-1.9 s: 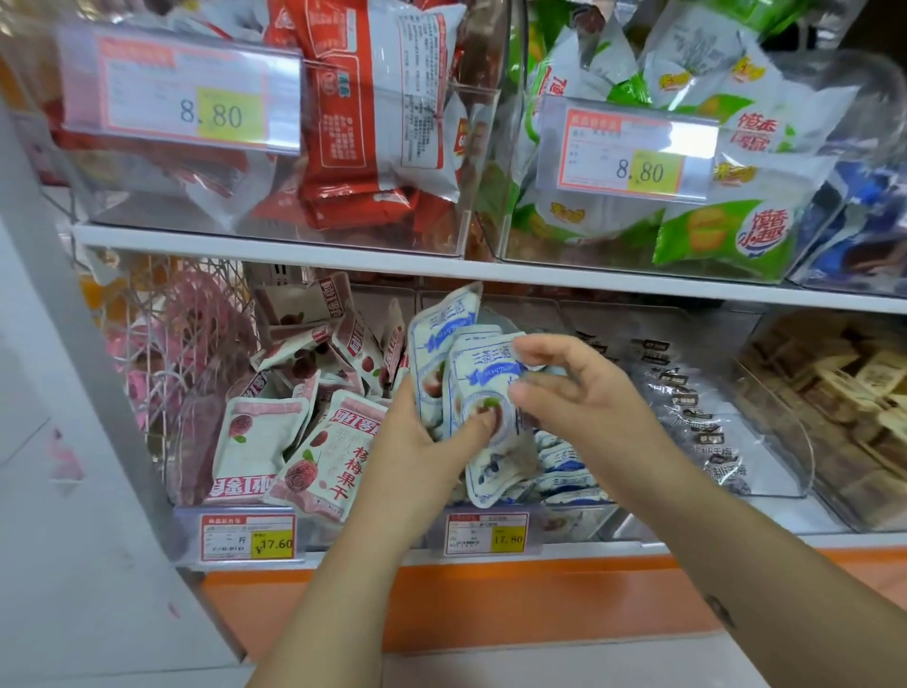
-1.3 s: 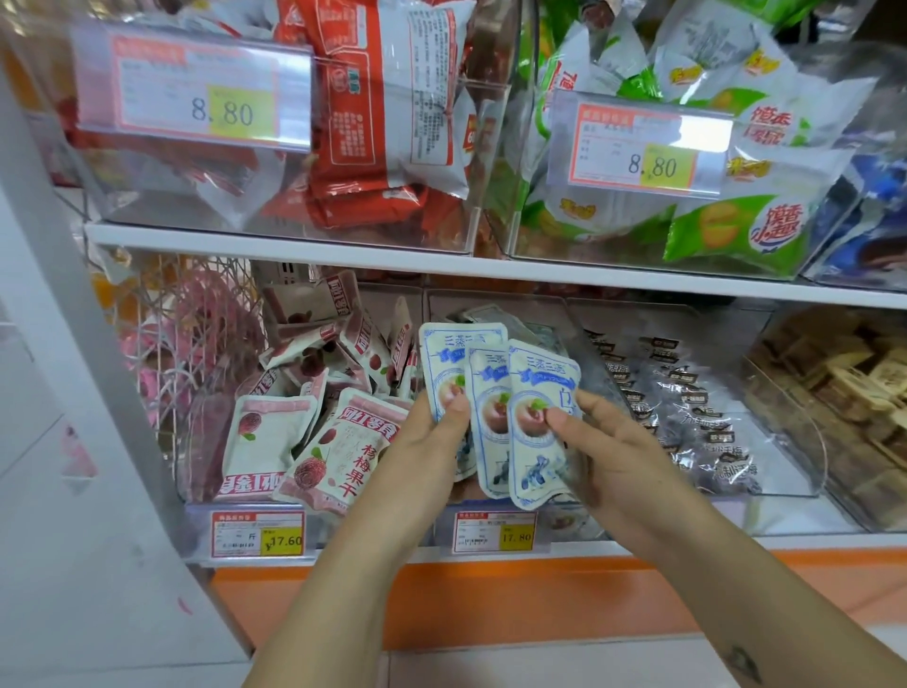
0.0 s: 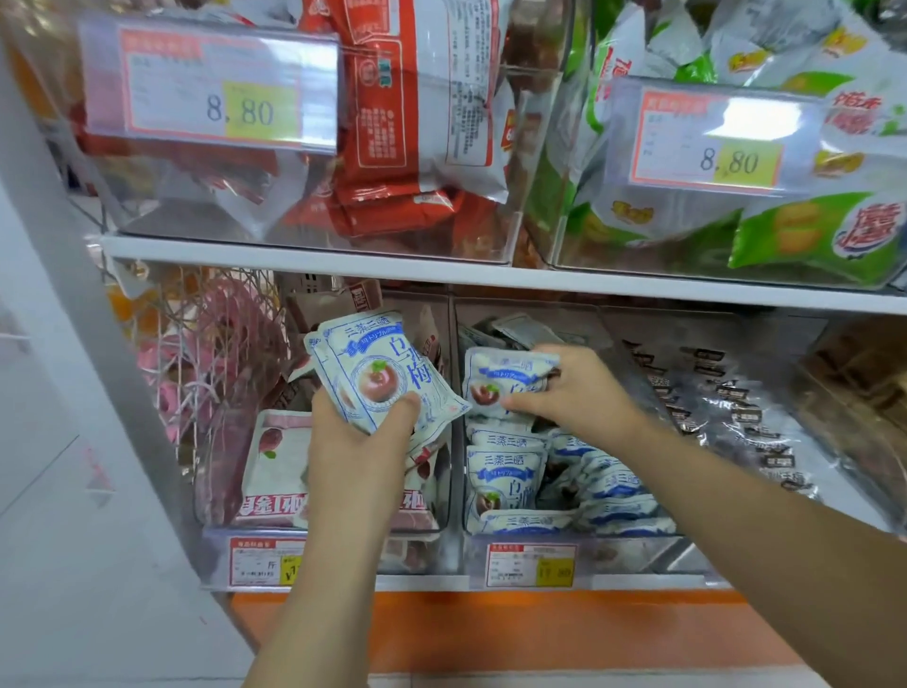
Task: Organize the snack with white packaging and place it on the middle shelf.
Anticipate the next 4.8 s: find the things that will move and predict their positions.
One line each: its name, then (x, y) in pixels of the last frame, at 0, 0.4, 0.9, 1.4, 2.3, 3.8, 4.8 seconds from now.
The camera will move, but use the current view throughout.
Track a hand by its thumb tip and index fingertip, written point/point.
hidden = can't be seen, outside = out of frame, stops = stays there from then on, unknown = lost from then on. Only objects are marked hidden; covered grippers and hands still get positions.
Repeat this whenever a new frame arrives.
small bunch of white and blue plum packets: (383, 376) (392, 374) (397, 367) (390, 365) (395, 367) (461, 351) (547, 410)
white and blue plum packet: (506, 386) (526, 456) (514, 462) stops
white and blue plum packet: hidden (487, 421) (489, 426) (488, 431) (506, 436) hidden hidden
left hand: (419, 387)/(383, 372) (419, 386)/(390, 362) (423, 380)/(395, 357) (418, 382)/(388, 356) (422, 382)/(395, 354) (471, 385)/(445, 343) (520, 427)/(517, 368)
right hand: (499, 403)/(515, 391) (542, 461)/(578, 456) (483, 410)/(492, 433) (486, 428)/(471, 388) (470, 418)/(481, 426) (511, 432)/(490, 434) (545, 439)/(530, 383)

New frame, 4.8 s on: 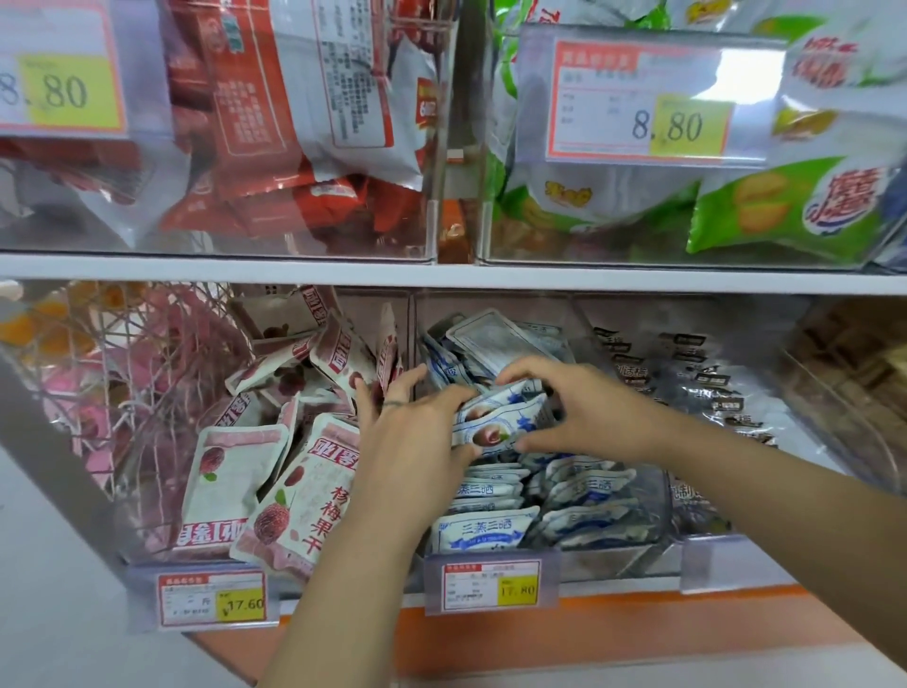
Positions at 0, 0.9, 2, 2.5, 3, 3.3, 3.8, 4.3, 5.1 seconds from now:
small bunch of white and blue plum packets: (499, 418) (458, 426) (472, 437) stops
stack of white and blue plum packets: (496, 342) (496, 342) (496, 342) (482, 345) (528, 345) (504, 501) (376, 392) (353, 409) (636, 542)
white and blue plum packet: hidden hidden hidden hidden hidden (523, 385) (525, 386) (536, 350) (695, 528)
left hand: (480, 433)/(476, 369) (376, 373)/(382, 350) (372, 372)/(375, 355) (390, 374)/(397, 356) (400, 369)/(410, 349) (479, 425)/(515, 428) (373, 386)/(370, 361) (373, 377)/(362, 349) (624, 548)/(621, 449)
right hand: (505, 445)/(489, 384) (450, 434)/(459, 402) (418, 433)/(459, 444) (470, 352)/(471, 338) (534, 362)/(540, 318) (532, 489)/(516, 427) (531, 383)/(522, 363) (566, 330)/(564, 335) (728, 437)/(717, 445)

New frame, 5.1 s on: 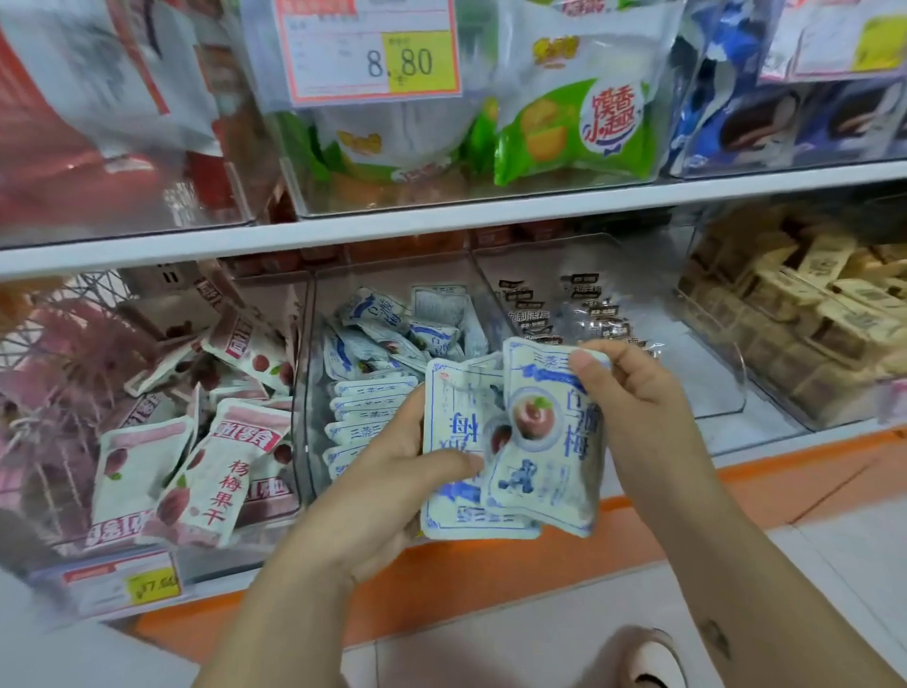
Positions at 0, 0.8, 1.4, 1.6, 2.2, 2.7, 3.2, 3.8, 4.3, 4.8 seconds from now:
stack of white and blue plum packets: (465, 447) (501, 392) (529, 439) (521, 429) (658, 320) (670, 316) (618, 372) (662, 341) (648, 320) (637, 322)
white and blue plum packet: (548, 434) (570, 443) (556, 447) (522, 429) hidden hidden hidden hidden hidden hidden
white and blue plum packet: (435, 338) (435, 338) (435, 338) (435, 338) (446, 318) (454, 304) (495, 380) hidden hidden hidden
white and blue plum packet: hidden hidden hidden hidden hidden hidden hidden (448, 339) (443, 336) (443, 321)
left hand: (489, 463)/(485, 378) (517, 401)/(524, 375) (558, 432)/(542, 401) (520, 414)/(506, 364) (484, 310)/(472, 337) (410, 276)/(423, 285) (492, 315)/(508, 325) (414, 338)/(429, 327) (432, 320)/(433, 320) (442, 299)/(433, 303)
right hand: (574, 351)/(565, 359) (579, 361)/(576, 373) (560, 362)/(565, 368) (529, 408)/(516, 358) (620, 323)/(609, 302) (628, 325)/(604, 303) (584, 398)/(550, 348) (621, 335)/(619, 320) (618, 327)/(602, 313) (609, 331)/(596, 317)

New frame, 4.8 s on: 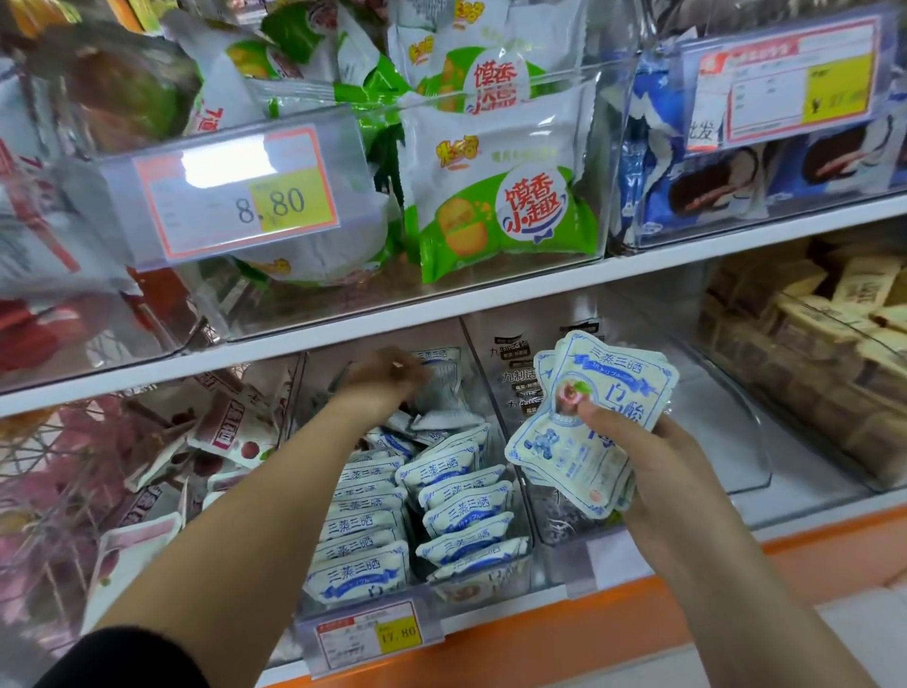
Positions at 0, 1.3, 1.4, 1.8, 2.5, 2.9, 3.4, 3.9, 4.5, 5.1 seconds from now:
stack of white and blue plum packets: (592, 421) (588, 421) (588, 421) (586, 423) (580, 423) (575, 427) stops
white and blue plum packet: hidden hidden hidden hidden hidden hidden (419, 439) (397, 437) (393, 439) (411, 399)
left hand: (429, 367)/(423, 371) (431, 379)/(440, 378) (431, 369)/(440, 357) (432, 375)/(421, 386) (441, 396)/(434, 407) (470, 382)/(467, 420) (460, 420)/(452, 439) (431, 441)/(436, 444) (422, 440)/(437, 440) (406, 351)/(412, 371)
right hand: (579, 417)/(574, 393) (569, 415)/(572, 390) (567, 411)/(571, 389) (561, 410)/(570, 390) (557, 411)/(564, 390) stops

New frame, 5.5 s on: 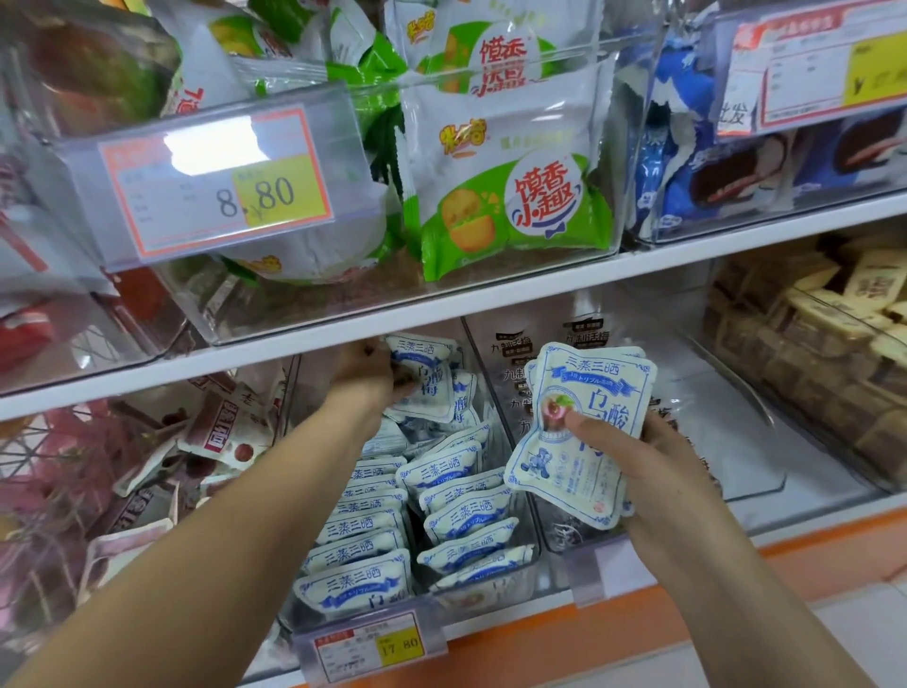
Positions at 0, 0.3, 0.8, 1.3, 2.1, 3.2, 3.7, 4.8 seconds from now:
white and blue plum packet: (422, 377) (457, 407) (458, 410) hidden hidden hidden hidden hidden
white and blue plum packet: hidden hidden hidden (427, 419) (391, 401) (441, 410) (452, 414) hidden
left hand: (381, 348)/(390, 357) (444, 397)/(443, 394) (444, 400)/(429, 391) (424, 399)/(414, 417) (355, 359)/(354, 381) (440, 402)/(429, 411) (449, 417)/(443, 417) (470, 415)/(479, 402)

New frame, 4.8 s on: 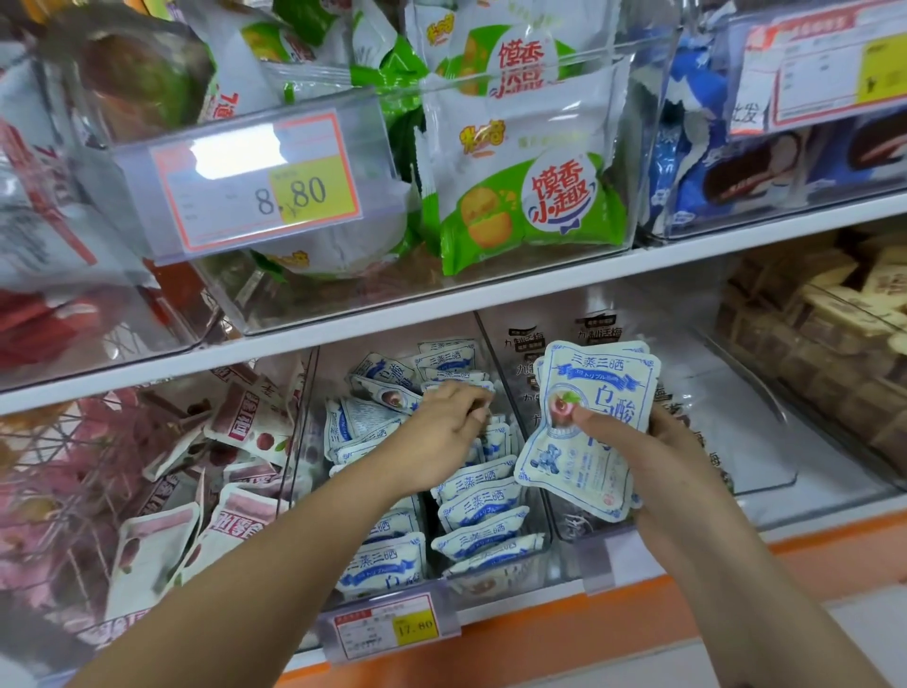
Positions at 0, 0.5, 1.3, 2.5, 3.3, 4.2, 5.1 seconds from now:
stack of white and blue plum packets: (590, 428) (589, 429) (590, 428) (601, 411) (250, 492) (162, 460) (169, 461)
white and blue plum packet: (385, 394) (385, 394) (385, 394) (385, 394) hidden (328, 405) (357, 515)
left hand: (484, 408)/(492, 395) (477, 411)/(473, 368) (444, 418)/(459, 435) (485, 392)/(493, 385) (240, 479)/(237, 422) (141, 446)/(149, 433) (145, 449)/(151, 438)
right hand: (570, 413)/(576, 388) (570, 414)/(578, 388) (573, 413)/(579, 388) (581, 393)/(590, 371) (273, 422)/(270, 404) (381, 368)/(388, 393) (431, 520)/(420, 528)

